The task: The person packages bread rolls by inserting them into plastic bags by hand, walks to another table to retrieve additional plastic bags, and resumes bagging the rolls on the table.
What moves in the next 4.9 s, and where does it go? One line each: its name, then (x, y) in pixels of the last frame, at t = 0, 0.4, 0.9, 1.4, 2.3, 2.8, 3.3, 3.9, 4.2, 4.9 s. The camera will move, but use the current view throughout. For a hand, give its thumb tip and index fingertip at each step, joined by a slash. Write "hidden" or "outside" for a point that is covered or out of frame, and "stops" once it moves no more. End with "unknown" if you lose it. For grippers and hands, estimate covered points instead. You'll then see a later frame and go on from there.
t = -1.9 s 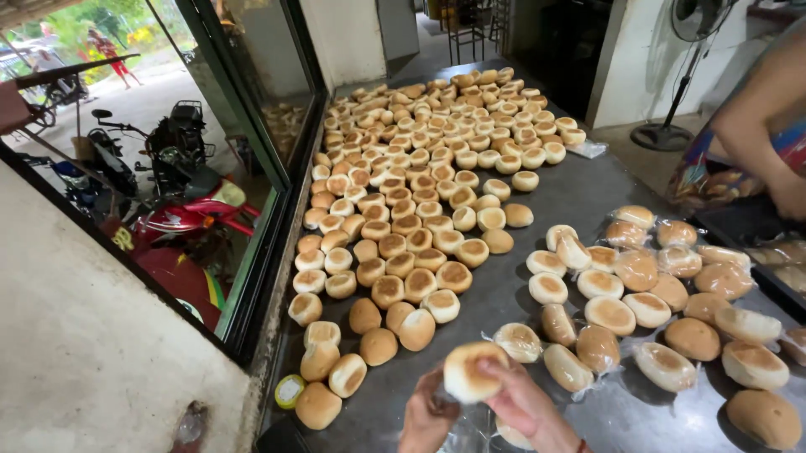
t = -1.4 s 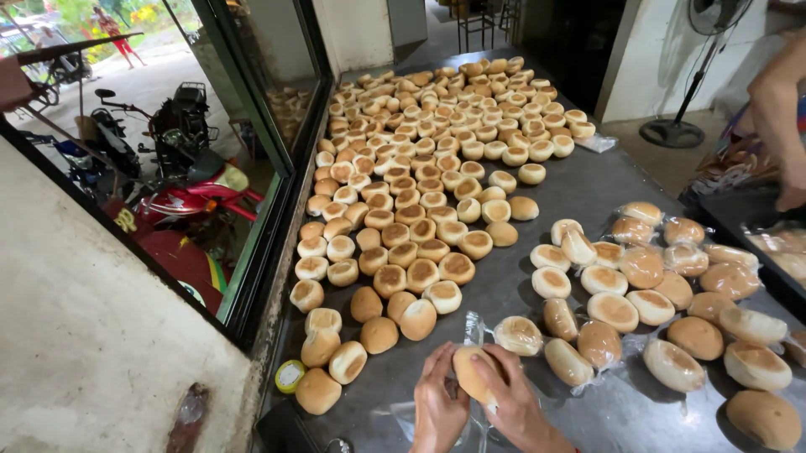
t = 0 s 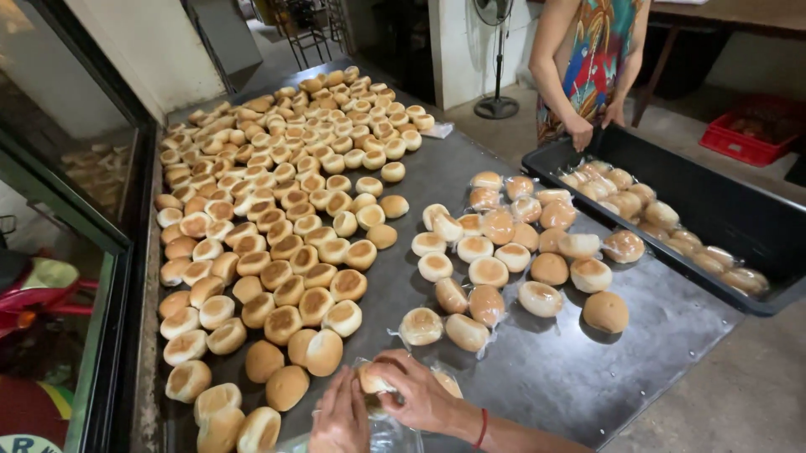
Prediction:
round bread roll: (375, 379) (373, 387) (371, 398) (390, 399) (401, 431) (451, 348) (488, 286) hidden hidden hidden
clear plastic bag: (375, 388) (340, 405) (368, 398) (388, 400) (400, 426) (392, 414) (491, 289) hidden hidden hidden
clear plastic bag: hidden hidden hidden hidden hidden hidden (388, 430) (411, 394) (412, 407) (402, 405)
left hand: (354, 382)/(349, 369) (362, 401)/(370, 377) (353, 397)/(345, 385) (345, 404)/(351, 405) (377, 411)/(381, 392) (384, 399)/(382, 396) (368, 409)/(334, 380) (378, 382)/(379, 372) (387, 384)/(388, 382) (377, 404)/(374, 393)
right hand: (383, 395)/(370, 370) (377, 418)/(365, 393) (399, 378)/(402, 372) (394, 363)/(393, 370) (394, 385)/(391, 386) (394, 399)/(387, 392) (499, 317)/(492, 314) (433, 359)/(437, 372) (426, 372)/(438, 379) (486, 337)/(493, 308)

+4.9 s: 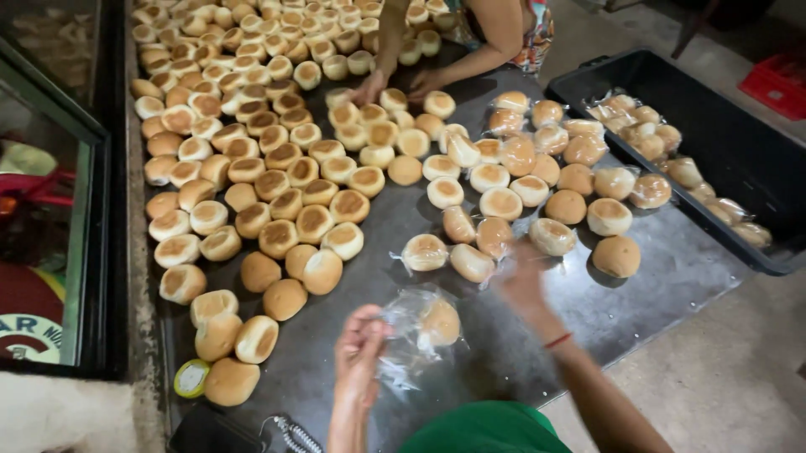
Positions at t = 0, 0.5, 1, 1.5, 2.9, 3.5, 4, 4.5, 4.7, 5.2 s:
round bread roll: (616, 255) (584, 241) (377, 299) (339, 339) hidden (346, 361) (363, 335) (566, 194) hidden hidden
clear plastic bag: (409, 330) (380, 309) (378, 309) (378, 318) (369, 314) (379, 326) (394, 306) (591, 172) hidden hidden
left hand: (384, 326)/(382, 315) (378, 312)/(362, 288) (385, 309)/(377, 271) (370, 322)/(361, 282) (357, 288)/(361, 292) (370, 308)/(375, 310) (363, 291)/(363, 289) (352, 288)/(348, 271) (355, 295)/(357, 286) (362, 292)/(367, 295)
right hand: (497, 273)/(510, 246) (570, 244)/(605, 234) (416, 286)/(413, 249) (403, 332)/(371, 288) (378, 309)/(373, 304) (373, 317)/(370, 306) (429, 274)/(425, 280) (399, 289)/(398, 288) (420, 267)/(415, 269) (418, 275)/(415, 274)

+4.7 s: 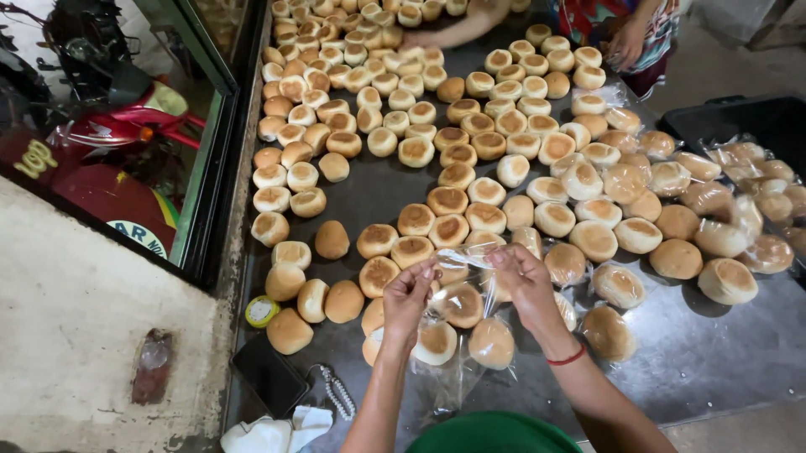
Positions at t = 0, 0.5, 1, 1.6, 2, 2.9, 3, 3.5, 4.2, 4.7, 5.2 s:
round bread roll: (594, 239) (594, 239) (594, 239) (594, 239) (594, 239) (599, 240) (609, 230) (444, 274) (396, 287) (393, 330) (378, 305)
clear plastic bag: (463, 277) (456, 284) (466, 297) (454, 289) (452, 299) (419, 294) (408, 292) (440, 289) (446, 283) (450, 300) (432, 282)
left hand: (428, 272)/(430, 264) (432, 272)/(437, 276) (463, 287)/(470, 279) (450, 288)/(450, 289) (430, 303)/(434, 311) (405, 311)/(419, 287) (399, 293)/(400, 275) (452, 288)/(450, 260) (434, 290)/(433, 244) (444, 311)/(458, 256) (412, 266)/(409, 261)
right hand: (497, 257)/(492, 259) (492, 266)/(488, 265) (483, 263)/(476, 263) (460, 287)/(472, 274) (471, 278)/(475, 276) (597, 255)/(606, 223) (611, 231)/(618, 217) (481, 263)/(481, 241) (459, 288)/(447, 243) (450, 292)/(438, 254) (453, 267)/(459, 269)

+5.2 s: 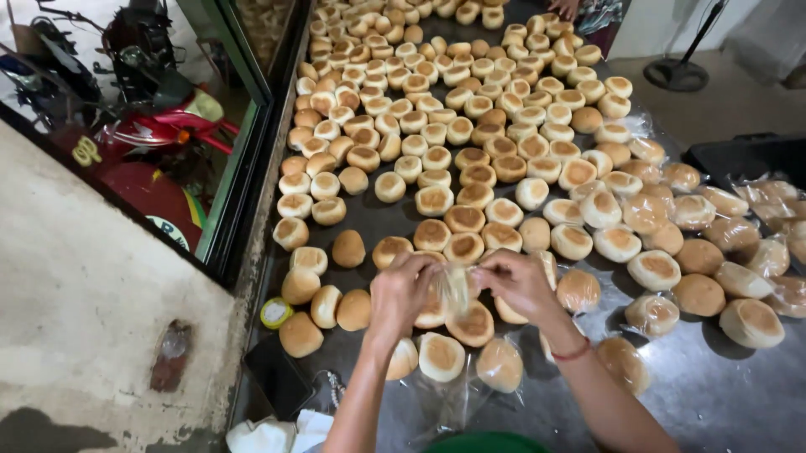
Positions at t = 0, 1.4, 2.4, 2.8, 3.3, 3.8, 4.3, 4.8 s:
round bread roll: (455, 289) (475, 299) hidden hidden hidden hidden hidden hidden
clear plastic bag: (455, 287) (457, 306) hidden hidden hidden hidden hidden hidden
round bread roll: (401, 359) (401, 359) (401, 359) (401, 359) (406, 350) (411, 343) (414, 338) (444, 294)
clear plastic bag: hidden hidden (435, 293) (450, 308) (424, 304) (414, 308) (360, 311) (405, 312)
left hand: (437, 269)/(435, 264) (452, 282)/(454, 280) (390, 263)/(415, 256) (429, 300)/(436, 295) (426, 304)/(426, 295) (418, 317)/(417, 302) (343, 316)/(353, 306) (403, 313)/(393, 279)
right hand: (476, 274)/(481, 276) (465, 295)/(464, 286) (462, 294)/(463, 296) (466, 295)/(471, 294) (437, 310)/(439, 305) (430, 317)/(434, 313) (422, 357)/(409, 319) (449, 301)/(444, 267)

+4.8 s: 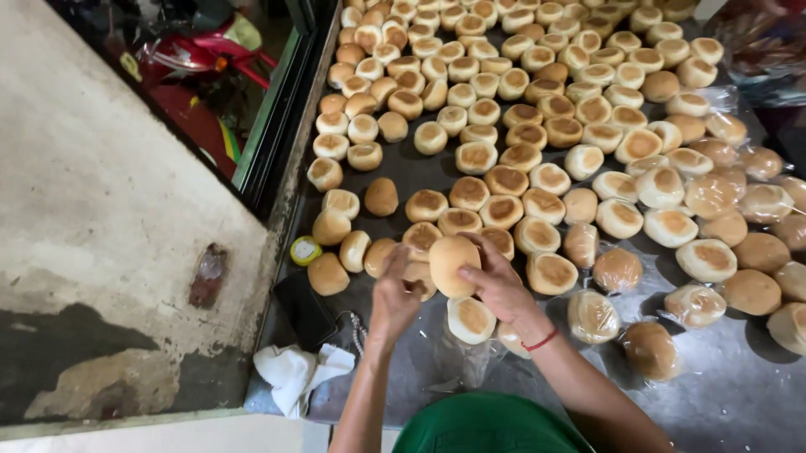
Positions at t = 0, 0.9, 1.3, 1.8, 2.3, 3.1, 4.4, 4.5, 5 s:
round bread roll: (455, 266) (465, 259) (463, 258) (459, 280) (454, 301) (474, 237) (498, 308) (586, 273) hidden
clear plastic bag: (416, 279) (451, 270) (456, 266) (459, 279) (453, 296) (470, 240) (497, 309) (592, 275) hidden
left hand: (414, 280)/(406, 246) (451, 276)/(447, 222) (450, 276)/(455, 220) (445, 294)/(455, 245) (428, 307)/(443, 271) (446, 265)/(443, 271) (442, 308)/(437, 297) (435, 339)/(421, 315) (451, 318)/(440, 288)
right hand: (460, 272)/(460, 237) (468, 283)/(465, 239) (464, 285)/(456, 246) (465, 276)/(460, 256) (464, 291)/(465, 277) (475, 286)/(477, 283) (533, 292)/(534, 287) (636, 281)/(630, 270) (489, 298)/(489, 260)

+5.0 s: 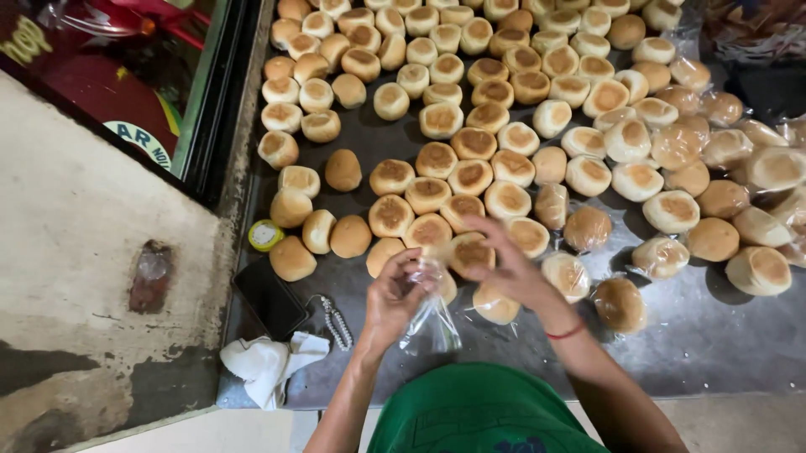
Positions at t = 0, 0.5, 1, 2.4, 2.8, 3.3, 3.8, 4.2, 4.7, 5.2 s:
clear plastic bag: (429, 308) (463, 273) (485, 264) (500, 259) (499, 248) (490, 249) (466, 251) (382, 251) (338, 266) (425, 242)
round bread roll: (384, 257) (384, 257) (384, 257) (384, 257) (384, 257) (384, 257) (384, 257) (384, 257) (427, 212) (464, 258)
left hand: (429, 281)/(416, 251) (431, 288)/(435, 284) (470, 308)/(454, 265) (485, 246)/(492, 243) (491, 249)/(490, 246) (479, 236)/(478, 227) (444, 250)/(444, 238) (356, 266)/(362, 248) (316, 274)/(311, 253) (438, 239)/(428, 195)
right hand: (467, 260)/(467, 219) (491, 235)/(484, 233) (536, 196)/(526, 202) (506, 244)/(508, 241) (502, 243)/(512, 241) (500, 233)/(513, 219) (491, 235)/(493, 230) (415, 245)/(410, 230) (434, 215)/(427, 195) (447, 221)/(461, 176)

